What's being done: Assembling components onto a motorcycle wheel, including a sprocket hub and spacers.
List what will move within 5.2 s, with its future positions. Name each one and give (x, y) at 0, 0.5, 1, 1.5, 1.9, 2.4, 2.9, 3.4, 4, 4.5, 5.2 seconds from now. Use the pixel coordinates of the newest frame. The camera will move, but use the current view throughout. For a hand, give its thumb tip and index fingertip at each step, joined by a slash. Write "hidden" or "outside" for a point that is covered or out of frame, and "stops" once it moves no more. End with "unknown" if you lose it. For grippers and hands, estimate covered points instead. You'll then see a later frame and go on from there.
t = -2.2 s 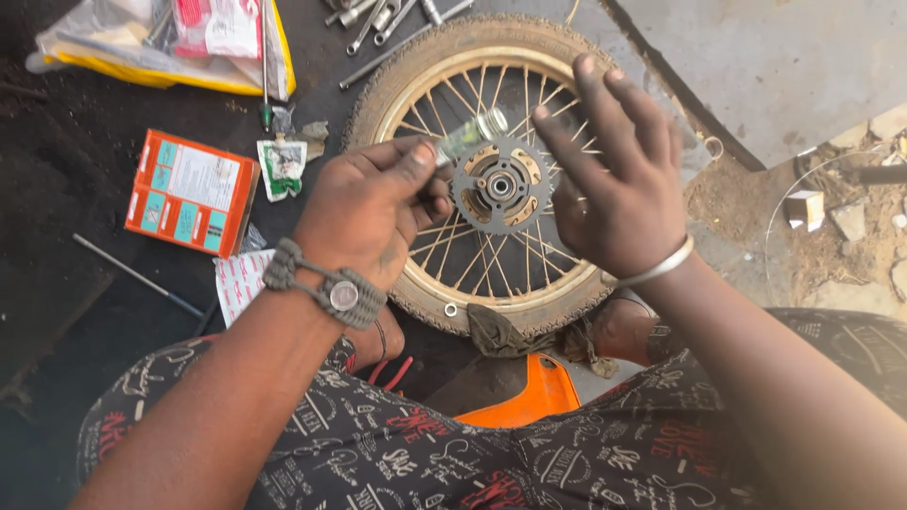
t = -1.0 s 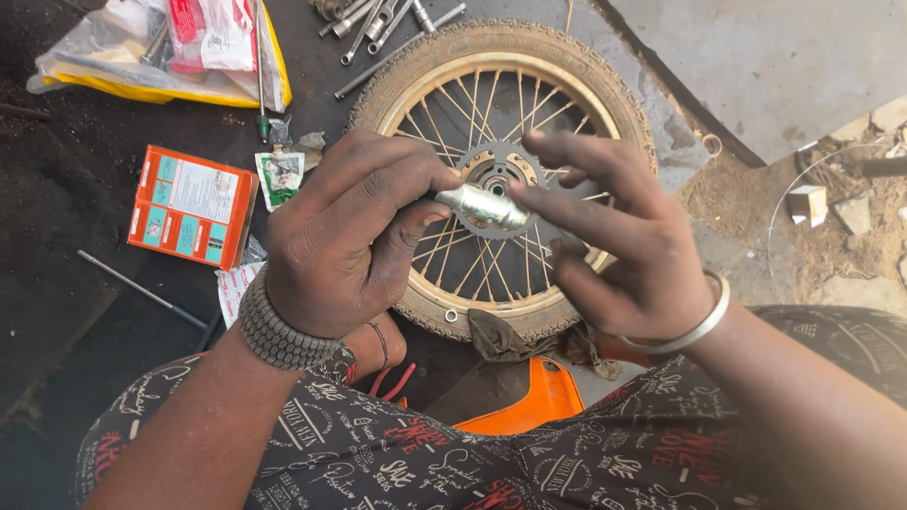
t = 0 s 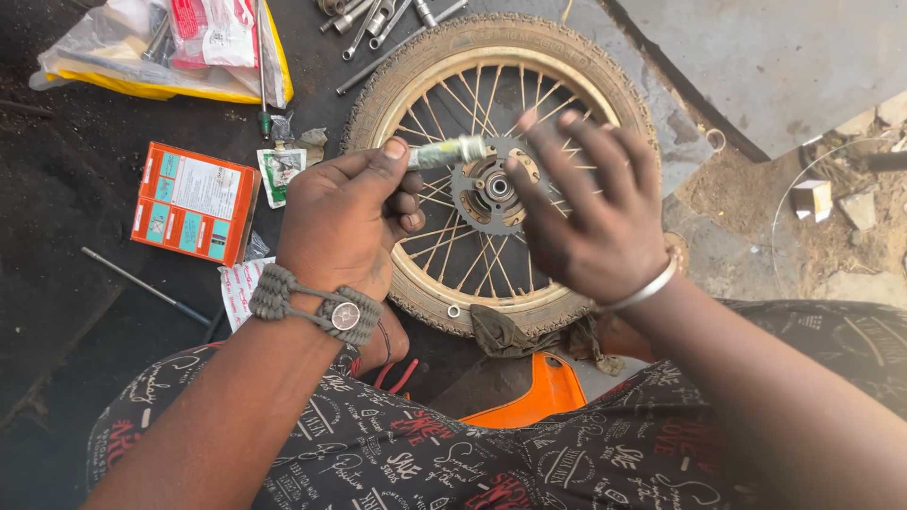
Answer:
shiny metal axle sleeve: (446, 152) (471, 170) (465, 162) (455, 152) (453, 147) (455, 142) (454, 140) (464, 149) (470, 159) (475, 155) (459, 136)
left hand: (400, 147)/(414, 163) (423, 171)/(441, 154) (428, 163)/(436, 139) (416, 157)/(415, 129) (415, 158)/(413, 123) (413, 149)/(410, 123) (395, 139)/(415, 133) (406, 149)/(429, 130) (422, 157)/(440, 133) (425, 151)/(443, 130) (424, 141)/(419, 111)
right hand: (539, 191)/(505, 158) (527, 263)/(503, 130) (557, 228)/(515, 147) (556, 187)/(513, 162) (552, 250)/(520, 165) (559, 225)/(533, 153) (570, 166)/(511, 130) (561, 273)/(515, 145) (568, 229)/(504, 151) (569, 240)/(508, 148) (571, 221)/(510, 143)

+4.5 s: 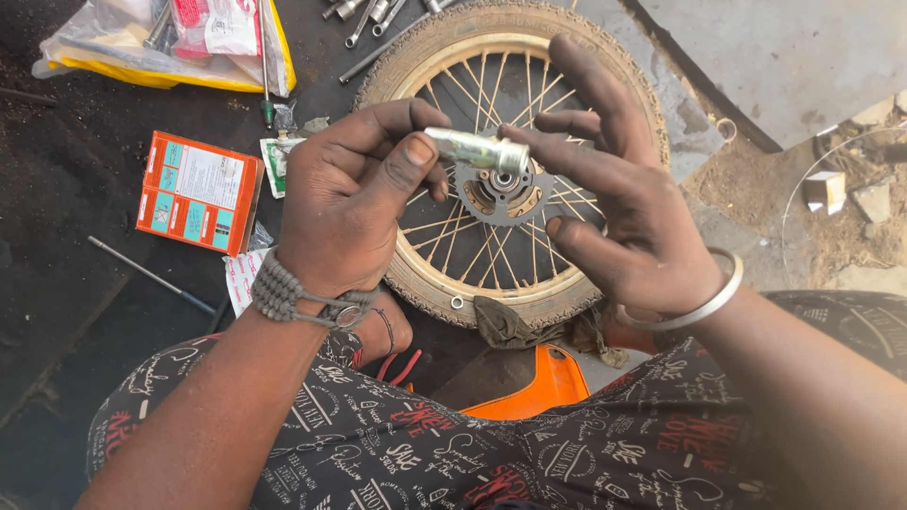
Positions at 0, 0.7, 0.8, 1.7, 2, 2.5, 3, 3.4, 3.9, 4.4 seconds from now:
shiny metal axle sleeve: (476, 150) (461, 131) (456, 128) (460, 123) (448, 107) (395, 77) (402, 100) (467, 149) (546, 178) (576, 173)
left hand: (425, 146)/(444, 125) (425, 136)/(419, 106) (427, 136)/(417, 105) (417, 129)/(411, 101) (408, 121)/(402, 95) (353, 86)/(357, 77) (326, 83)/(345, 110) (426, 135)/(432, 118) (494, 176)/(508, 141) (530, 163)/(541, 149)
right hand: (572, 236)/(510, 142) (574, 217)/(512, 137) (575, 214)/(516, 137) (605, 226)/(530, 107) (597, 219)/(521, 111) (490, 261)/(469, 223) (502, 336)/(510, 333) (540, 325)/(508, 300) (576, 246)/(609, 158) (600, 191)/(619, 159)

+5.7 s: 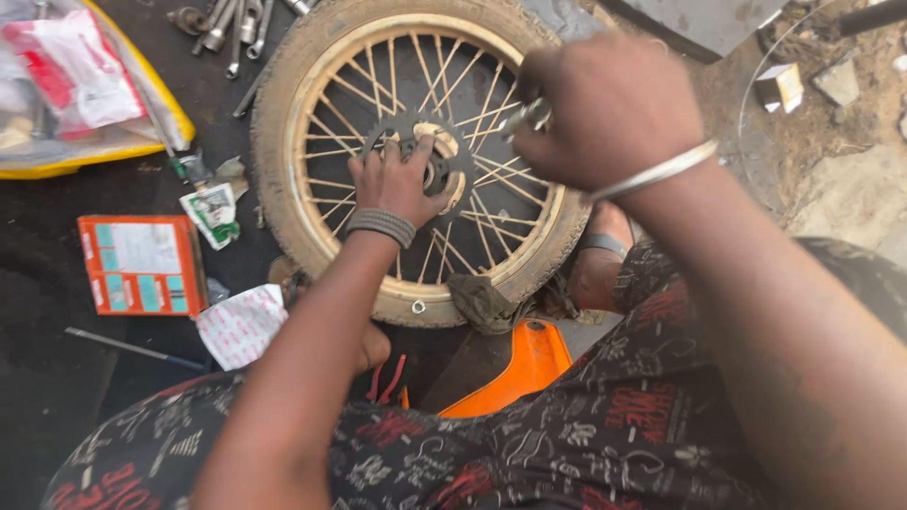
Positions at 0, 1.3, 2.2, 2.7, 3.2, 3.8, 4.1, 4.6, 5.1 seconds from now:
shiny metal axle sleeve: (526, 118) (401, 328) (396, 312) (381, 329) (366, 346) (362, 313) (361, 302) hidden hidden
sprocket with silver hub: (417, 164) (443, 297) (470, 268) (435, 303) (422, 315) (414, 302) (397, 295) (392, 249) (428, 189)
left hand: (448, 201)/(426, 136) (388, 348)/(413, 288) (405, 364)/(422, 311) (395, 366)/(419, 303) (415, 356)/(442, 290) (376, 316)/(410, 272) (407, 332)/(385, 241) (434, 263)/(408, 208) (453, 216)/(444, 166)
right hand: (526, 126)/(537, 108) (396, 364)/(381, 319) (441, 354)/(384, 322) (429, 374)/(370, 334) (425, 389)/(347, 358) (453, 361)/(390, 342) (492, 273)/(431, 272) (525, 226)/(489, 164) (558, 243)/(522, 178)

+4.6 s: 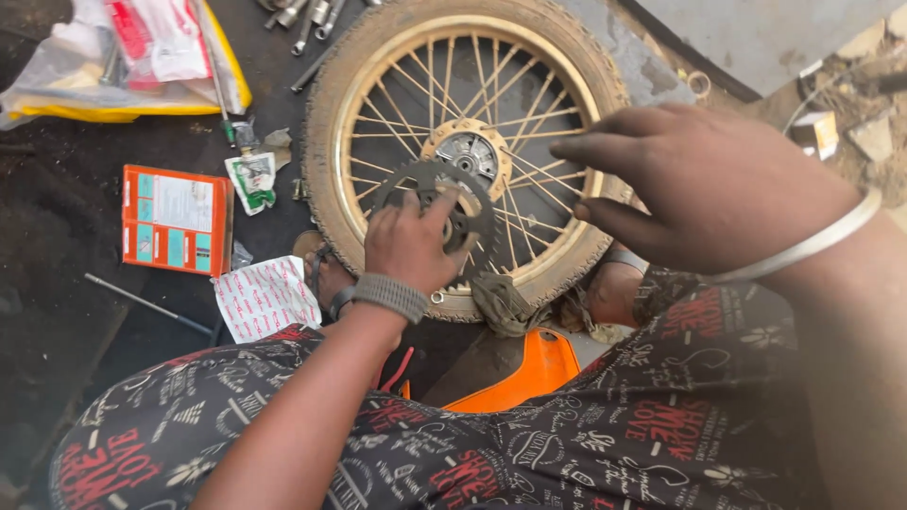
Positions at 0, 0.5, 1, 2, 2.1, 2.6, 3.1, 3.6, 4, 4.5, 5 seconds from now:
sprocket with silver hub: (432, 222) (469, 174) (470, 173) (461, 165) stops
dirty olive rag: (500, 305) (500, 305) (500, 305) (461, 223) (452, 251) (248, 243) (252, 223) (255, 205) stops
left hand: (472, 243)/(456, 185) (490, 204)/(490, 153) (476, 190)/(503, 141) (433, 286)/(462, 269) (430, 188)/(454, 219) (324, 212)/(314, 206) (318, 78)/(311, 77) outside outside outside (426, 283)/(419, 295)
right hand: (586, 211)/(559, 145) (614, 234)/(587, 165) (561, 255)/(535, 205) (445, 202)/(454, 166) (429, 222)/(402, 171) (586, 107)/(607, 62) (598, 149)/(679, 88) (592, 182)/(627, 144) (590, 183)/(618, 145) (585, 184)/(612, 150) (576, 159)/(649, 82)

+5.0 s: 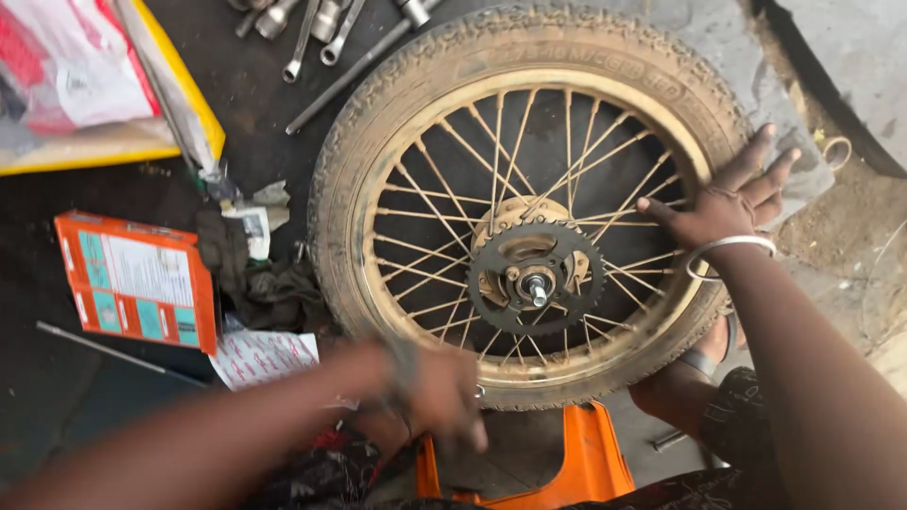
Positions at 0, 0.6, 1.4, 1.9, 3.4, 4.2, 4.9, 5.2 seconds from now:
dirty olive rag: (259, 280) (259, 280) (259, 280) (259, 280) outside outside outside outside
orange plastic stool: (546, 470) (549, 494) (517, 486) stops
left hand: (476, 414)/(461, 409) outside/(503, 479) outside outside outside outside outside outside
right hand: (637, 214)/(750, 127) (624, 198)/(753, 117) outside (311, 360)/(281, 324) outside outside outside outside

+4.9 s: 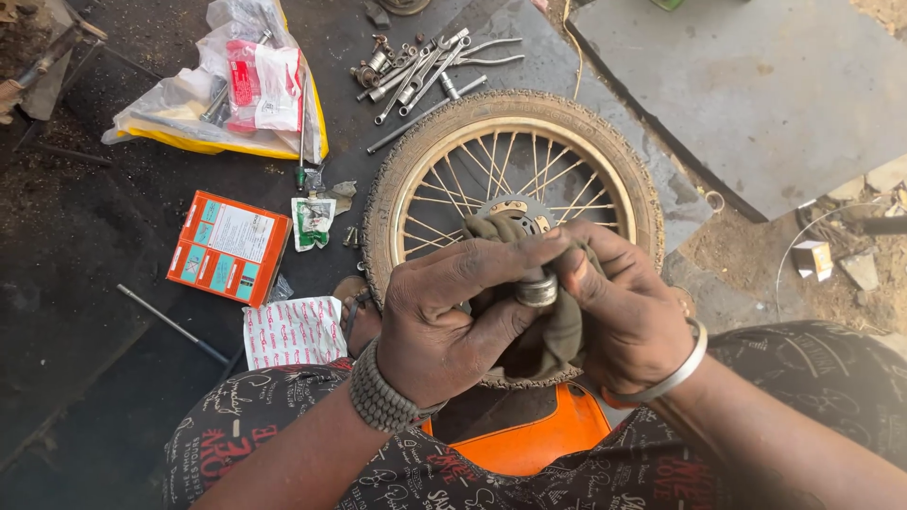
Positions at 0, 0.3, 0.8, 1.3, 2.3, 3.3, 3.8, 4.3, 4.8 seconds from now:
dirty olive rag: (546, 312) (540, 326) (524, 282) (554, 343) (532, 323) (540, 372) (530, 322) (540, 322) (493, 381)
short metal spacer collar: (536, 290) (529, 275) (530, 306) (531, 338) hidden (514, 361) (510, 339) (524, 302) (471, 184)
left hand: (546, 298)/(556, 236) (534, 291)/(529, 211) (529, 299)/(498, 184) (549, 327)/(543, 206) (520, 332)/(494, 221) (527, 381)/(550, 251) (537, 365)/(535, 218) (529, 339)/(526, 211) (408, 155)/(458, 161)
right hand: (575, 265)/(548, 259) (572, 251)/(529, 237) (557, 296)/(540, 252) (538, 335)/(533, 298) (559, 341)/(539, 333) (554, 370)/(521, 356) (547, 337)/(529, 343) (557, 327)/(552, 338) (510, 393)/(493, 346)

